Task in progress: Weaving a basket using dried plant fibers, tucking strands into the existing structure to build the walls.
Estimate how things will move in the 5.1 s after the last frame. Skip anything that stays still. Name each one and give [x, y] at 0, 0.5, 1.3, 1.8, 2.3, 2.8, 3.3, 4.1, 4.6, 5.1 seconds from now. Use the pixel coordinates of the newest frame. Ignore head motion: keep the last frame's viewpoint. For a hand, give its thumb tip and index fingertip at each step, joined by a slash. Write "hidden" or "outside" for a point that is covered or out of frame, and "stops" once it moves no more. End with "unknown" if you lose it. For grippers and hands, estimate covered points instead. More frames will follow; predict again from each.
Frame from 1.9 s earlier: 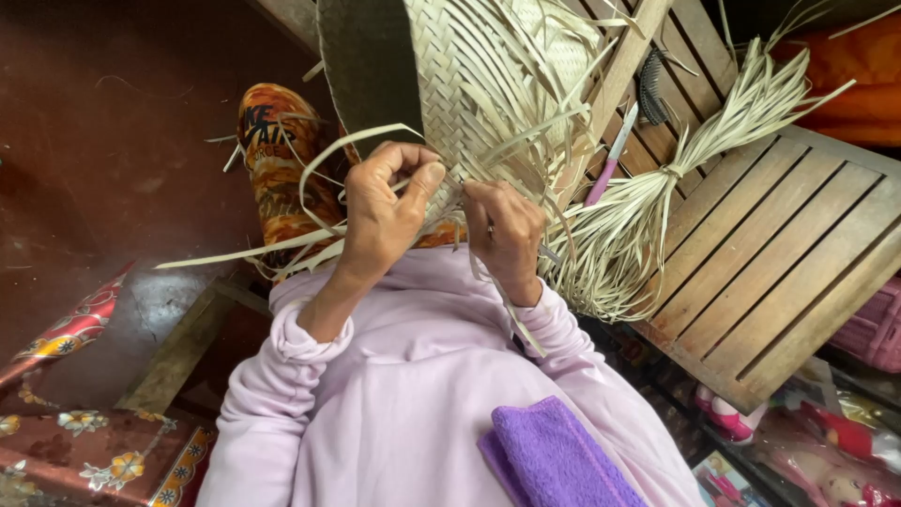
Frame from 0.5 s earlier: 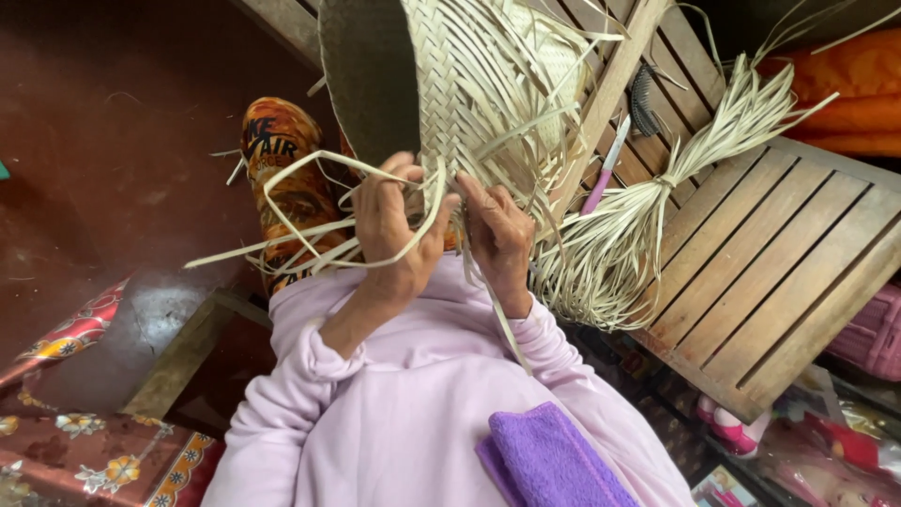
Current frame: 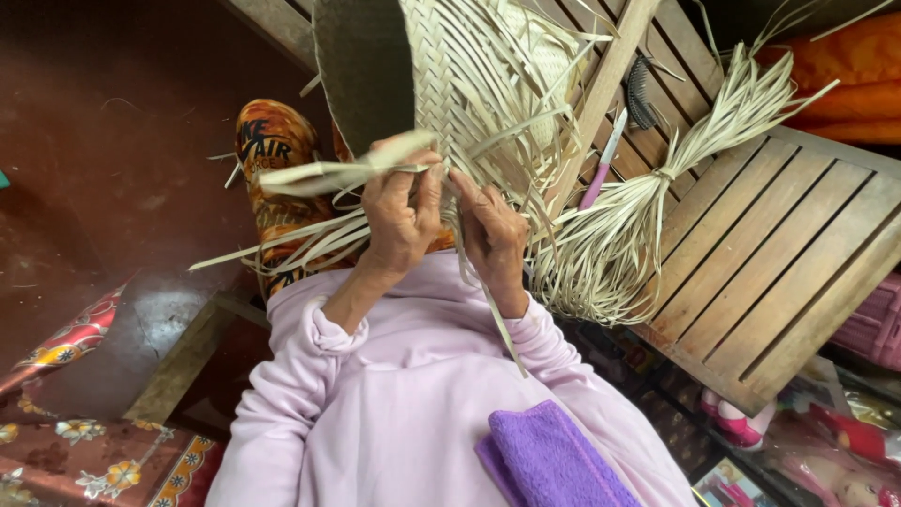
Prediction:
woven palm fiber basket: [448, 87] [440, 86] [430, 87] [436, 84] [433, 87] [423, 86] [424, 86] [439, 96] [430, 94] [415, 92]
left hand: [438, 161]/[439, 155] [443, 167]/[422, 163] [426, 140]/[421, 146] [451, 170]/[429, 189] [444, 161]/[429, 180] [422, 145]/[409, 166] [419, 151]/[398, 179] [434, 199]/[425, 191] [439, 170]/[428, 188] [382, 128]/[390, 180]
right hand: [467, 201]/[451, 174] [465, 215]/[446, 187] [624, 276]/[621, 269] [473, 202]/[480, 208] [501, 214]/[477, 217] [500, 319]/[515, 325] [464, 220]/[474, 235] [476, 222]/[473, 231] [539, 273]/[542, 265] [522, 221]/[506, 221]

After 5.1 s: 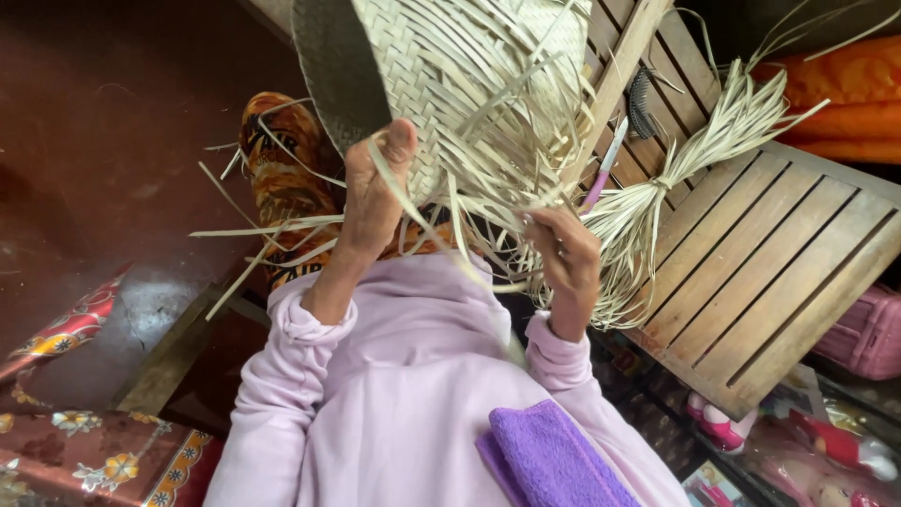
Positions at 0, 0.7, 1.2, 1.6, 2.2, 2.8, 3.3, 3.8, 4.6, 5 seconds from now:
woven palm fiber basket: [439, 87] [448, 97] [449, 101] [443, 100] [450, 102] [460, 92] stops
thin metal weaving tool: hidden [570, 270] [556, 273] [541, 265] [542, 262] hidden hidden hidden hidden hidden
left hand: [404, 121]/[409, 174] [457, 158]/[423, 194] [450, 155]/[436, 176] [446, 155]/[439, 174] [301, 138]/[313, 115] [435, 188]/[413, 201] [417, 202]/[395, 224] [408, 191]/[397, 211] [449, 185]/[441, 188] [444, 175]/[440, 181]
right hand: [534, 220]/[518, 220] [491, 208]/[483, 202] [492, 214]/[483, 208] [479, 203]/[467, 196] [478, 204]/[474, 203] [465, 217]/[480, 189] [494, 193]/[502, 166] [487, 195]/[486, 185] [482, 206]/[480, 199] [474, 200]/[473, 193]

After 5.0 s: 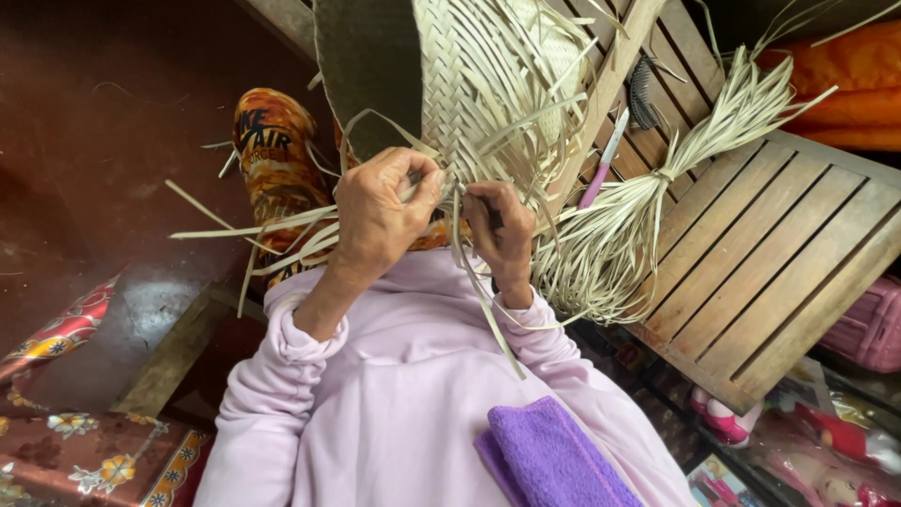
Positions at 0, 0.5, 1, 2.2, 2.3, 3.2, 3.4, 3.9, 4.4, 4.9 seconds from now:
left hand: [437, 173]/[433, 180] [429, 178]/[433, 182] [433, 183]/[436, 184] [451, 160]/[437, 168] [445, 163]/[436, 170] [452, 154]/[442, 152] [458, 149]/[415, 124] [452, 151]/[431, 155] [456, 151]/[437, 153] [456, 153]/[439, 151]
right hand: [469, 198]/[468, 191] [464, 194]/[463, 189] [465, 196]/[463, 193] [468, 188]/[459, 178] [472, 190]/[461, 173] [472, 200]/[466, 181] [470, 202]/[462, 166] [503, 237]/[476, 209] [466, 195]/[475, 188] [522, 224]/[502, 232]

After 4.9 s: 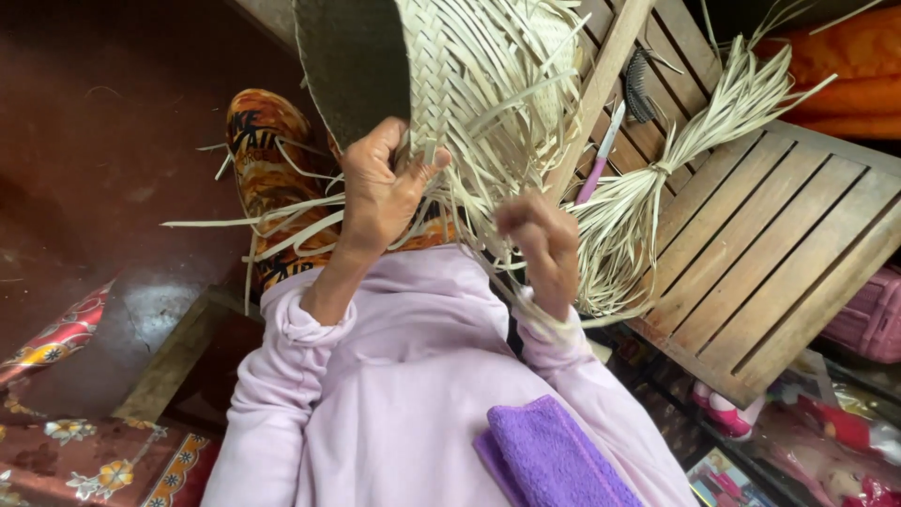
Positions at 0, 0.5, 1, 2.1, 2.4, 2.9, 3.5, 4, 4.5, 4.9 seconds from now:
woven palm fiber basket: [439, 85] [439, 84] [448, 84] [468, 100] [467, 105] [465, 109] [468, 115] [476, 111] stops
thin metal weaving tool: hidden hidden [509, 278] [587, 259] [592, 254] [590, 249] [572, 235] [573, 238] [564, 246] hidden
left hand: [447, 152]/[429, 151] [444, 159]/[427, 156] [445, 155]/[429, 154] [413, 144]/[422, 185] [440, 151]/[436, 190] [442, 155]/[438, 201] [444, 179]/[436, 198] [449, 192]/[461, 181] [411, 218]/[409, 211] [472, 215]/[478, 215]
right hand: [514, 223]/[495, 231] [478, 229]/[483, 237] [486, 269]/[494, 276] [509, 211]/[486, 196] [512, 201]/[490, 190] [506, 198]/[480, 193] [489, 193]/[474, 190] [495, 189]/[483, 182] [487, 190]/[478, 178] [477, 200]/[476, 200]

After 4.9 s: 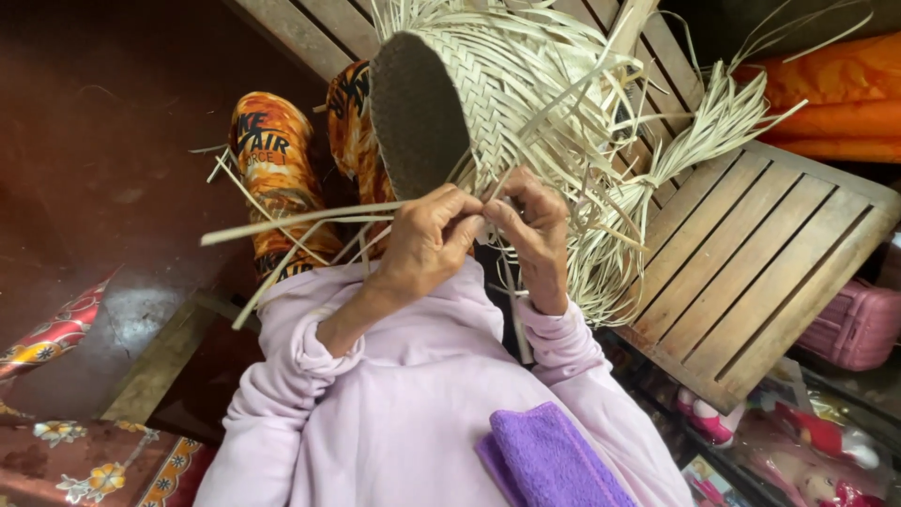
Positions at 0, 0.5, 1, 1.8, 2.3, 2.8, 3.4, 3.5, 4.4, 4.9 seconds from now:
thin metal weaving tool: hidden hidden hidden hidden [516, 223] [514, 223] [572, 248] [570, 250] [569, 253] [569, 257]
left hand: [481, 215]/[487, 215] [490, 211]/[479, 181] [458, 157]/[468, 165] [463, 195]/[463, 204] [457, 196]/[463, 202] [460, 192]/[466, 198] [460, 192]/[458, 198] [461, 190]/[458, 195] [462, 195]/[461, 197] [460, 202]/[451, 201]
right hand: [487, 200]/[485, 201] [476, 209]/[482, 211] [477, 231]/[472, 229] [492, 208]/[484, 205] [497, 210]/[491, 207] [496, 213]/[492, 209] [494, 210]/[484, 212] [493, 211]/[483, 212] [491, 211]/[485, 212] [483, 211]/[475, 207]

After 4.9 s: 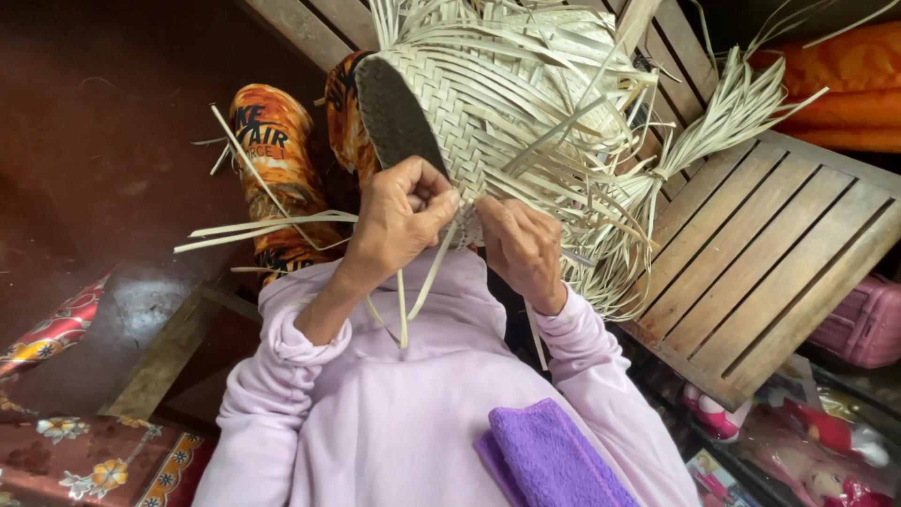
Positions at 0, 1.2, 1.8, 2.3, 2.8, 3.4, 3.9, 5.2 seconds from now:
woven palm fiber basket: [487, 115] [491, 109] [505, 102] stops
thin metal weaving tool: [572, 256] hidden hidden hidden hidden hidden [538, 203] [532, 194]
left hand: [459, 199]/[451, 198] [476, 169]/[456, 204] [509, 186]/[495, 156] [503, 150]/[499, 149] [499, 140]/[492, 123] [510, 151]/[495, 158] [510, 160]/[495, 167] [498, 157]/[481, 164]
right hand: [484, 208]/[475, 205] [515, 218]/[491, 195] [520, 196]/[514, 165] [520, 193]/[513, 162] [530, 194]/[514, 164] [579, 248]/[569, 233] [516, 190]/[521, 192] [507, 182]/[513, 184]

